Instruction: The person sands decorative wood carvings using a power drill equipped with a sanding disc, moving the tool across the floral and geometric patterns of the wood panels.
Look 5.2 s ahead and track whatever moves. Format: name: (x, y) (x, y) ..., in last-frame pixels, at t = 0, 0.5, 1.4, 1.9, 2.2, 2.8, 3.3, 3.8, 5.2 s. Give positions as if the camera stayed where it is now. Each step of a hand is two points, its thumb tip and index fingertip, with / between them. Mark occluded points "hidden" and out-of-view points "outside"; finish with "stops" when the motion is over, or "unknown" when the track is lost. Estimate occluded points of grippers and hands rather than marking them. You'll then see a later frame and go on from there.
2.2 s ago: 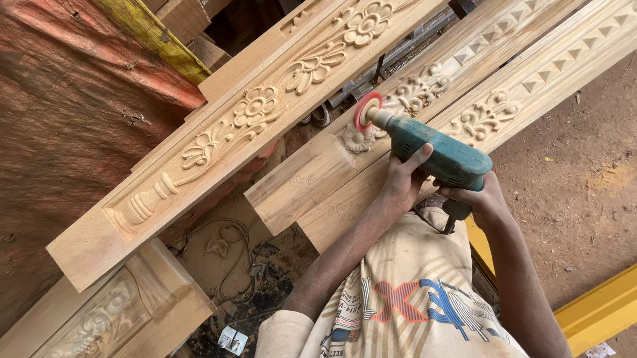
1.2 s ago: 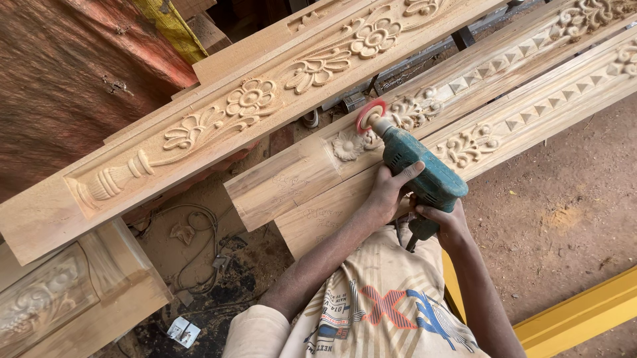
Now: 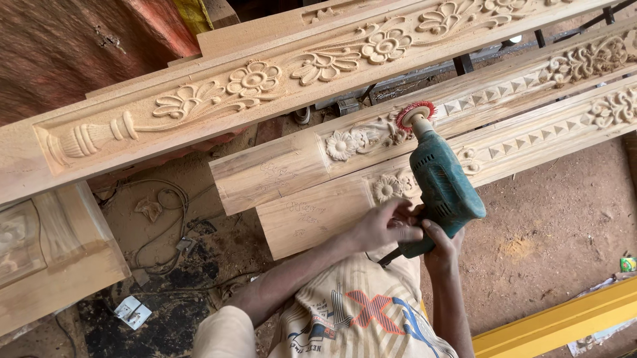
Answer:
teal power drill with red sanding disc: (441, 181) (396, 178) (396, 175) (396, 172) (393, 178) (399, 171) (393, 176) (398, 177) (402, 177)
left hand: (417, 238)/(412, 207) (408, 248)/(391, 204) (393, 238)/(380, 206) (390, 236)/(377, 202) (388, 232)/(376, 205) (388, 227)/(380, 203) (381, 228)/(374, 206) (386, 225)/(378, 209) (392, 239)/(376, 198)
right hand: (429, 225)/(427, 202) (414, 236)/(405, 209) (388, 166)/(393, 164) (385, 167)/(383, 165) (381, 168)/(388, 164) (391, 165)/(396, 160) (383, 172)/(386, 162) (387, 169)/(392, 166) (391, 166)/(392, 168)

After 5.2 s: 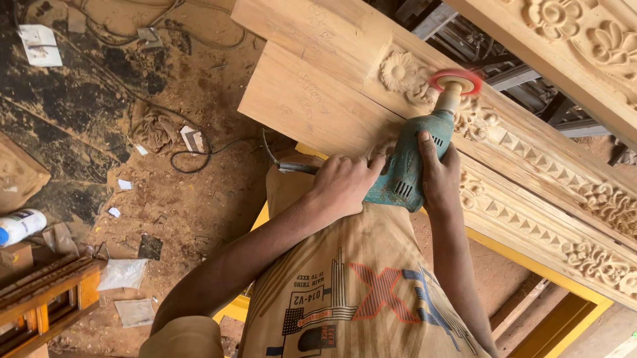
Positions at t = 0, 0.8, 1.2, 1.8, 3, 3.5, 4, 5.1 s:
teal power drill with red sanding disc: (420, 154) (467, 163) (447, 165) (514, 207) (368, 149) (399, 149) (414, 169) (399, 145)
left hand: (353, 196)/(379, 150) (408, 208)/(421, 188) (387, 205)/(405, 176) (528, 215)/(538, 171) (375, 129)/(389, 122) (418, 123)/(426, 134) (449, 118)/(456, 147) (428, 109)/(422, 136)
right hand: (425, 134)/(419, 139) (478, 146)/(472, 144) (453, 150)/(452, 144) (484, 219)/(535, 191) (440, 96)/(433, 84) (427, 193)/(413, 174) (359, 208)/(376, 193) (369, 184)/(397, 170)

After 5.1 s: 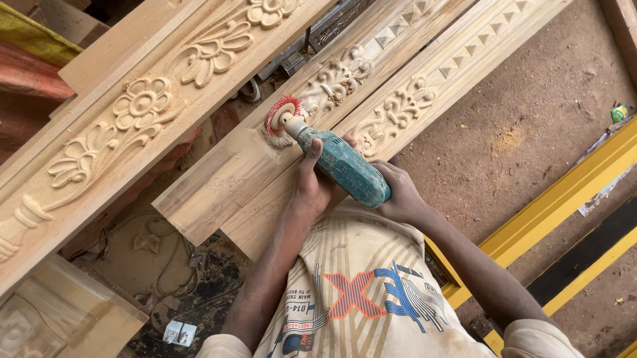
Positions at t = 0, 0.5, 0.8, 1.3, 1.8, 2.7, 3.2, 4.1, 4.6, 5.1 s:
teal power drill with red sanding disc: (338, 162) (336, 163) (338, 158) (338, 144) (341, 144) (346, 140) (343, 141) (349, 138) stops
left hand: (313, 140)/(340, 135) (329, 145)/(346, 142) (329, 141)/(341, 136) (330, 128)/(345, 132) (332, 131)/(347, 129) (336, 131)/(356, 132) (335, 133)/(357, 132) (334, 132)/(358, 127) (342, 130)/(367, 124) (335, 132)/(362, 125)
right hand: (362, 197)/(360, 168) (351, 198)/(361, 167) (349, 197)/(361, 166) (349, 182)/(356, 162) (356, 188)/(357, 174) (362, 183)/(364, 171) (362, 183)/(364, 166) (369, 176)/(378, 159) (372, 176)/(381, 158) (377, 176)/(383, 159)

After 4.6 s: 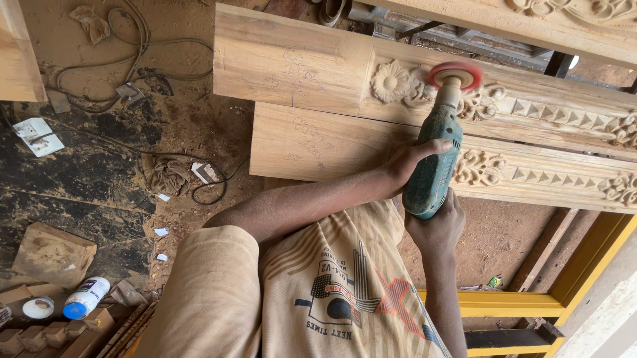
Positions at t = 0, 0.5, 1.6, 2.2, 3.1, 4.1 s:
teal power drill with red sanding disc: (434, 157) (430, 154) (426, 159) (398, 149) (409, 163) (404, 171)
left hand: (446, 145)/(454, 158) (438, 141)/(451, 155) (438, 144)/(444, 161) (416, 121)/(423, 150) (421, 147)/(430, 170) (415, 176)/(414, 179)
right hand: (410, 196)/(431, 191) (411, 200)/(432, 194) (406, 210)/(423, 199) (371, 206)/(393, 198) (378, 214)/(399, 206) (378, 217)/(401, 203)

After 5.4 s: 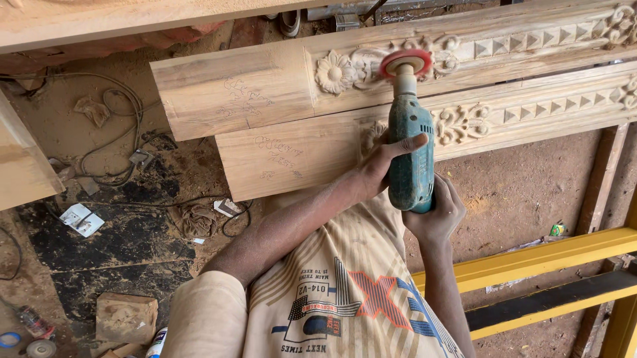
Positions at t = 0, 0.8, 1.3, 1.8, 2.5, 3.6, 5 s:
teal power drill with red sanding disc: (410, 149) (393, 151) (397, 149) (401, 147) (415, 140) (388, 147) (417, 132)
left hand: (424, 142)/(427, 142) (406, 152)/(406, 144) (411, 151)/(407, 147) (414, 151)/(412, 147) (428, 146)/(426, 143) (399, 150)/(402, 147) (434, 148)/(421, 138)
right hand: (410, 191)/(426, 172) (388, 198)/(405, 184) (395, 192)/(406, 181) (393, 189)/(402, 176) (401, 190)/(411, 177) (378, 199)/(387, 182) (391, 192)/(417, 156)

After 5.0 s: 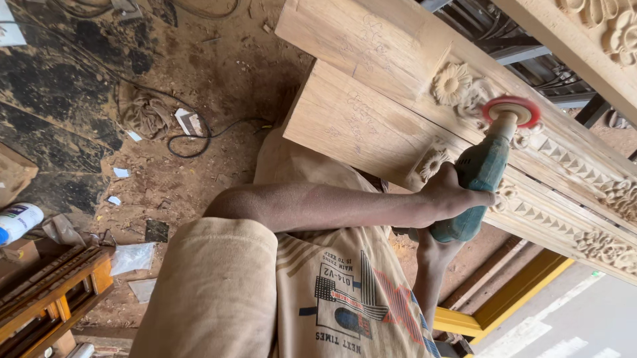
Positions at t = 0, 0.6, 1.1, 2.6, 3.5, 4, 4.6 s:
teal power drill with red sanding disc: (477, 182) (454, 177) (456, 163) (452, 179) (426, 185) (455, 203) (463, 200)
left hand: (492, 205)/(471, 187) (468, 194)/(453, 176) (478, 165)/(467, 172) (465, 200)/(458, 192) (449, 203)/(443, 193) (476, 217)/(469, 203) (485, 215)/(473, 205)
right hand: (418, 216)/(456, 200) (399, 210)/(408, 207) (392, 199)/(399, 204) (398, 215)/(409, 210) (389, 231)/(422, 206) (425, 242)/(450, 216) (425, 235)/(445, 223)

